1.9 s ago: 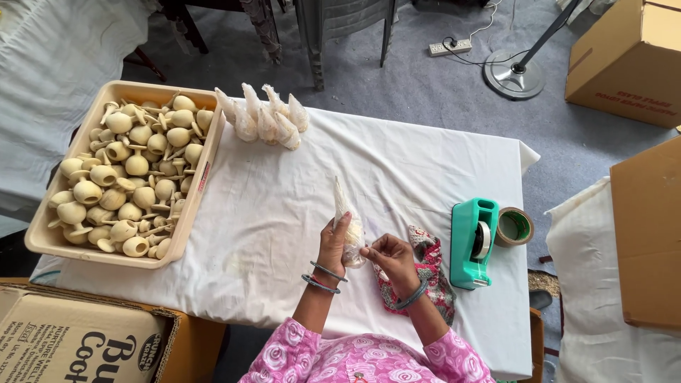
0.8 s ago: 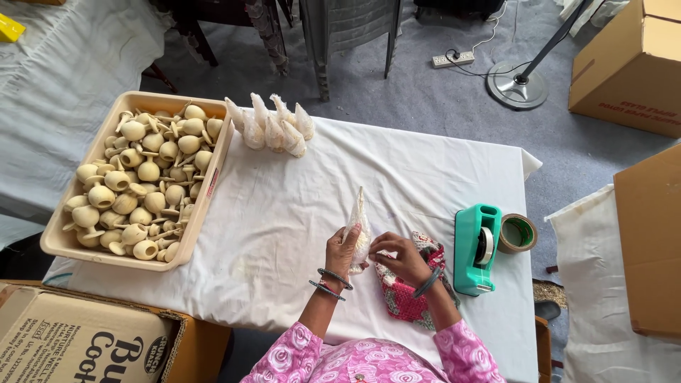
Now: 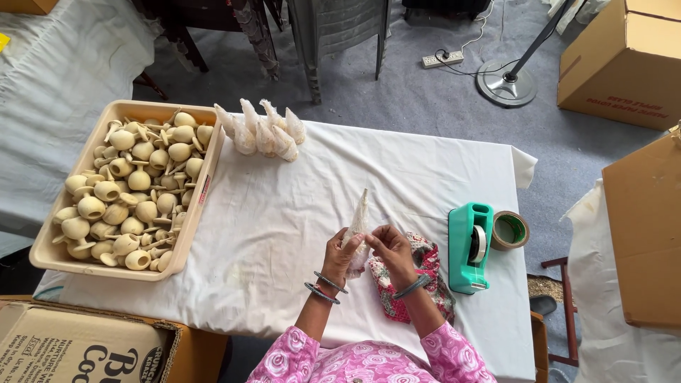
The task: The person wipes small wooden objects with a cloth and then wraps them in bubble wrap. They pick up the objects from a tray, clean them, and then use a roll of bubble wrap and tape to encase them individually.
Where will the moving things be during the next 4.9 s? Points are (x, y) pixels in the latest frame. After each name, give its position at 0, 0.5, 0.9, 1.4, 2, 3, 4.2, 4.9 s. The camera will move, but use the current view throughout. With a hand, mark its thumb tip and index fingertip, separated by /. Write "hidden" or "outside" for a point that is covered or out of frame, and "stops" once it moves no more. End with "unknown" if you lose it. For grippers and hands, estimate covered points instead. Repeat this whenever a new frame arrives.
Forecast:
bubble-wrapped wooden object: (359, 234) (368, 244) (366, 245) (363, 246) (374, 257) (361, 234) (359, 226) (365, 227)
strip of clear tape: hidden hidden hidden hidden hidden hidden (482, 278) (487, 292)
left hand: (360, 235)/(363, 233) (366, 242)/(377, 238) (368, 248)/(373, 238) (370, 250)/(372, 241) (376, 259)/(383, 248) (367, 235)/(366, 236) (365, 223)/(363, 226) (373, 228)/(368, 231)
right hand: (371, 236)/(372, 235) (373, 243)/(362, 231) (382, 237)/(366, 225) (371, 235)/(362, 226) (377, 241)/(376, 237) (490, 272)/(488, 272) (487, 288)/(485, 292) (485, 293)/(485, 296)

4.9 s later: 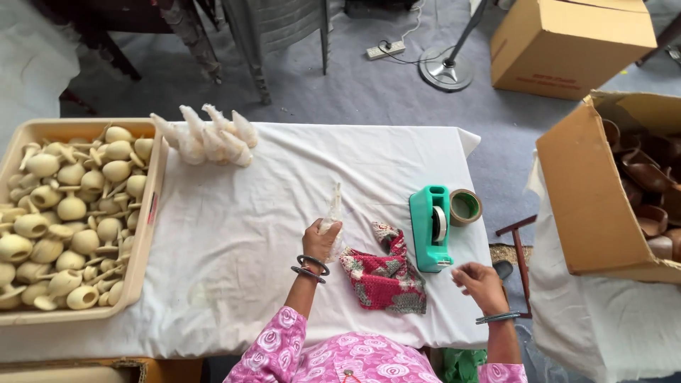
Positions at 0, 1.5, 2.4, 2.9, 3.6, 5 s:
bubble-wrapped wooden object: (332, 223) (342, 237) (331, 223) (337, 220) (336, 213) (344, 213)
left hand: (340, 224)/(336, 227) (341, 232)/(348, 231) (331, 220)/(335, 220) (320, 219)/(338, 216) (338, 234)/(326, 207) (346, 228)/(344, 213)
right hand: (452, 272)/(452, 275) (344, 225)/(358, 227) (339, 254)/(348, 231) (347, 245)/(351, 234) (346, 239)/(349, 229) (452, 251)/(451, 252)

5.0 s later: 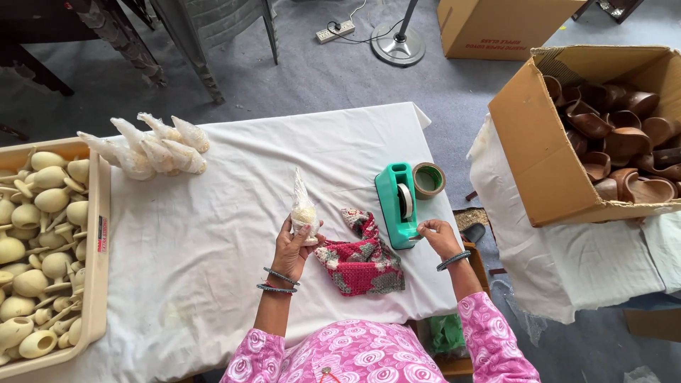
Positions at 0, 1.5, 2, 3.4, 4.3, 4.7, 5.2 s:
bubble-wrapped wooden object: (303, 210) (304, 211) (315, 216) (326, 220) (329, 215) (299, 228) (273, 221)
left hand: (307, 225)/(304, 209) (307, 226)/(307, 211) (317, 230)/(317, 213) (323, 245)/(314, 217) (325, 239)/(331, 237) (288, 252)/(303, 250) (254, 242)/(268, 240)
right hand: (418, 227)/(418, 228) (420, 246)/(420, 247) (428, 253)/(431, 253) (330, 236)/(338, 232) (327, 234)/(333, 205) (322, 220)/(317, 201) (272, 229)/(272, 208)

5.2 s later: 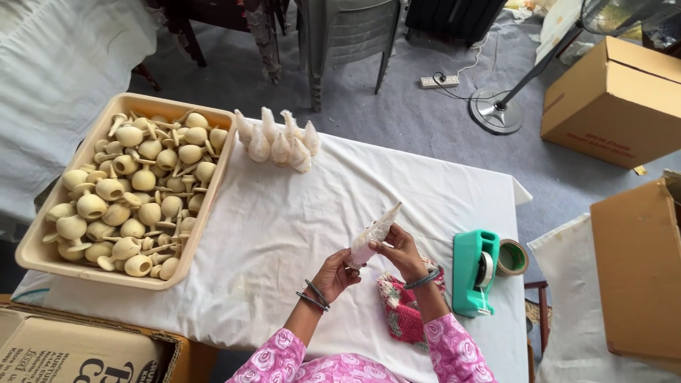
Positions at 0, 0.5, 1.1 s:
bubble-wrapped wooden object: (371, 237) (348, 227) (329, 218)
left hand: (346, 248)/(357, 251) (320, 231)/(333, 230) (308, 222)/(327, 228)
right hand: (373, 244)/(373, 225) (352, 219)/(355, 214) (334, 210)/(334, 198)

